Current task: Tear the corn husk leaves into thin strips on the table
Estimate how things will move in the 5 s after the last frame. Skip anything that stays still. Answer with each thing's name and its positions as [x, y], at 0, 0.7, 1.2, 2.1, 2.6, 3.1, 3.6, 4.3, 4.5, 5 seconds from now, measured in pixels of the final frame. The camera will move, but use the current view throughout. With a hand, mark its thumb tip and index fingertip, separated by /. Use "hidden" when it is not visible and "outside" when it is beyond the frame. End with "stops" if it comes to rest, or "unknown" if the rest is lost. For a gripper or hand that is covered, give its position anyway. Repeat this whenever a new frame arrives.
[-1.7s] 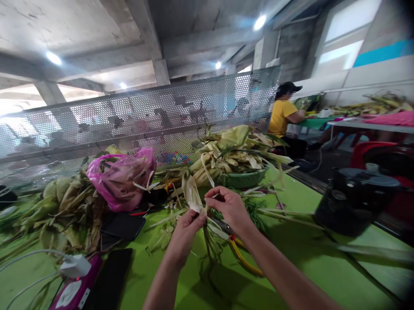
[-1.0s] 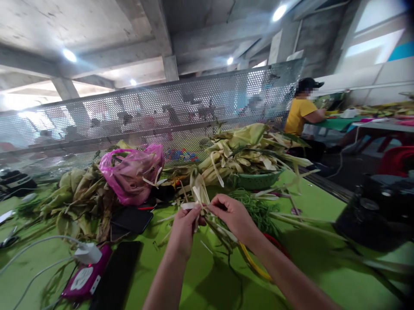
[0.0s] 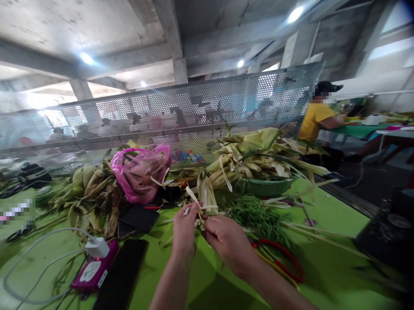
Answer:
knotted corn husk strips: [200, 211] [211, 212] [211, 213] [214, 217] [220, 219] [214, 209] [214, 211] [210, 209] stops
left hand: [199, 201]/[202, 203] [217, 214]/[215, 214] [216, 215]/[215, 216] [225, 219]/[226, 224] [229, 222]/[230, 233] [216, 213]/[218, 219] [213, 214]/[219, 215] [208, 207]/[206, 212] stops
right hand: [204, 231]/[210, 241] [217, 214]/[221, 222] [217, 209]/[218, 214] [217, 211]/[216, 213] [221, 208]/[220, 210] [218, 211]/[221, 219] [223, 212]/[221, 219] [212, 214]/[214, 215] [210, 215]/[207, 216] [214, 209]/[211, 213]

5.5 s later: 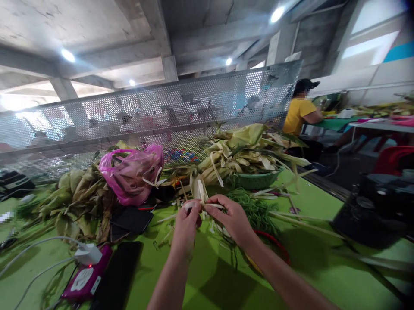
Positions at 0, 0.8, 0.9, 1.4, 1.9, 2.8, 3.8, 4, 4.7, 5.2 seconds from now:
knotted corn husk strips: [202, 205] [206, 210] [209, 207] [210, 202] [208, 200] [210, 203] [211, 205] [209, 206] [208, 204] [198, 199]
left hand: [199, 201]/[202, 205] [211, 214]/[202, 205] [210, 215]/[203, 204] [203, 207]/[200, 200] [198, 202]/[197, 208] [201, 207]/[200, 204] [211, 213]/[208, 207] [208, 209]/[208, 205] [207, 205]/[204, 204] [197, 200]/[193, 201]
right hand: [206, 205]/[206, 207] [209, 204]/[210, 206] [213, 201]/[216, 203] [220, 196]/[224, 197] [219, 196]/[224, 196] [219, 198]/[218, 194] [220, 197]/[221, 192] [218, 198]/[217, 194] [213, 201]/[214, 197] [208, 208]/[209, 204]

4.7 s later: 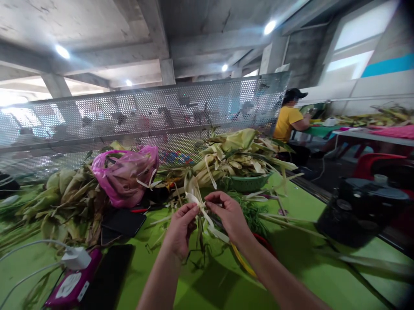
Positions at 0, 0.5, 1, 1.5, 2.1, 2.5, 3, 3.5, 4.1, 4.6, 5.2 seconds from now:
knotted corn husk strips: [201, 206] [192, 200] [198, 202] [202, 206] [207, 206] [200, 205] [191, 202] [195, 203] [196, 201] [202, 204] [183, 223]
left hand: [200, 207]/[198, 206] [190, 202]/[187, 203] [195, 202]/[194, 206] [205, 209]/[205, 206] [207, 212]/[211, 210] [204, 208]/[203, 208] [191, 202]/[187, 204] [195, 203]/[191, 203] [198, 199]/[193, 200] [209, 212]/[209, 213] [186, 221]/[185, 225]
right hand: [206, 202]/[207, 198] [201, 209]/[203, 205] [205, 203]/[206, 202] [207, 205]/[204, 205] [207, 203]/[207, 203] [205, 203]/[205, 197] [212, 196]/[211, 190] [203, 206]/[203, 205] [201, 213]/[200, 217] [211, 203]/[210, 196] [216, 201]/[213, 202]

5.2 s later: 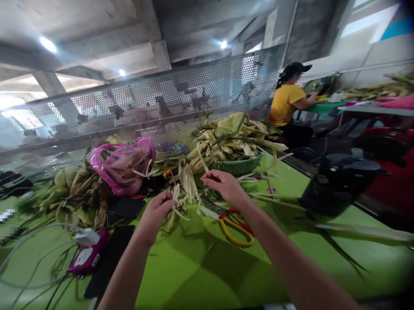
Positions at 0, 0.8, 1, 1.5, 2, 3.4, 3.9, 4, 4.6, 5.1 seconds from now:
knotted corn husk strips: [176, 205] [195, 234] stops
long thin corn husk strip: hidden hidden hidden hidden hidden hidden [183, 183] [184, 183] [193, 181] [198, 175]
left hand: [176, 202]/[175, 206] [196, 219]/[198, 220] [188, 193]/[190, 195] [156, 181]/[155, 182] [171, 197]/[171, 194] [173, 194]/[175, 195] [169, 185]/[174, 185] [169, 184]/[172, 183] [179, 197]/[184, 195] [189, 192]/[191, 182]
right hand: [203, 183]/[201, 184] [195, 194]/[195, 196] [197, 189]/[198, 191] [196, 184]/[196, 186] [199, 182]/[200, 183] [189, 189]/[185, 188] [194, 179]/[195, 185] [195, 181]/[197, 186] [207, 168]/[207, 171] [207, 165]/[206, 168]

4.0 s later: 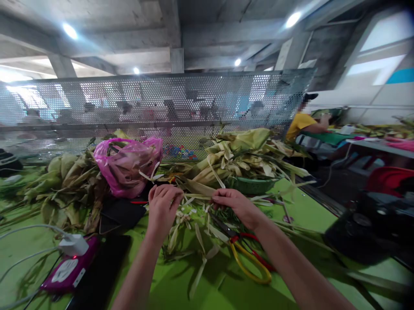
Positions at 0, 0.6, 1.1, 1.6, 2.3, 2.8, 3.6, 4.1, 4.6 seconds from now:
long thin corn husk strip: [197, 196] [207, 195] [214, 190] [193, 175] [180, 177] [178, 184] hidden hidden hidden
left hand: [180, 195]/[183, 193] [188, 211]/[192, 209] [200, 207]/[203, 196] [205, 188]/[201, 190] [204, 193]/[204, 197] [172, 193]/[167, 190] [199, 192]/[200, 195] [194, 192]/[187, 191] [205, 195]/[202, 192]
right hand: [212, 197]/[212, 202] [228, 184]/[226, 188] [231, 181]/[229, 184] [208, 199]/[211, 196] [204, 199]/[206, 207] [213, 190]/[210, 188] [205, 191]/[210, 197] [206, 191]/[209, 196] [204, 193]/[205, 195]

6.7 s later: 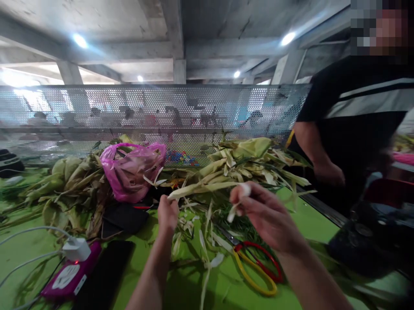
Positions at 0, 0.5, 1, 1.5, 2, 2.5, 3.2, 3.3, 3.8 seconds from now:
wide pale corn husk leaf: [191, 189] [175, 197] [178, 199] stops
pale corn husk strip: [238, 200] [242, 208] [221, 209] [207, 196] [178, 193] [204, 201] [204, 199] [203, 199] [207, 202]
left hand: [179, 200]/[175, 201] [197, 197]/[195, 194] [229, 227]/[222, 224] [212, 205]/[206, 211] [185, 193]/[183, 193] [213, 205]/[211, 204] [218, 209]/[213, 208] [216, 208]/[211, 206] [219, 210]/[213, 208]
right hand: [241, 199]/[238, 197] [223, 198]/[225, 194] [218, 196]/[220, 202] [219, 200]/[221, 205] [247, 203]/[251, 205] [212, 219]/[209, 218] [217, 213]/[217, 211] stops

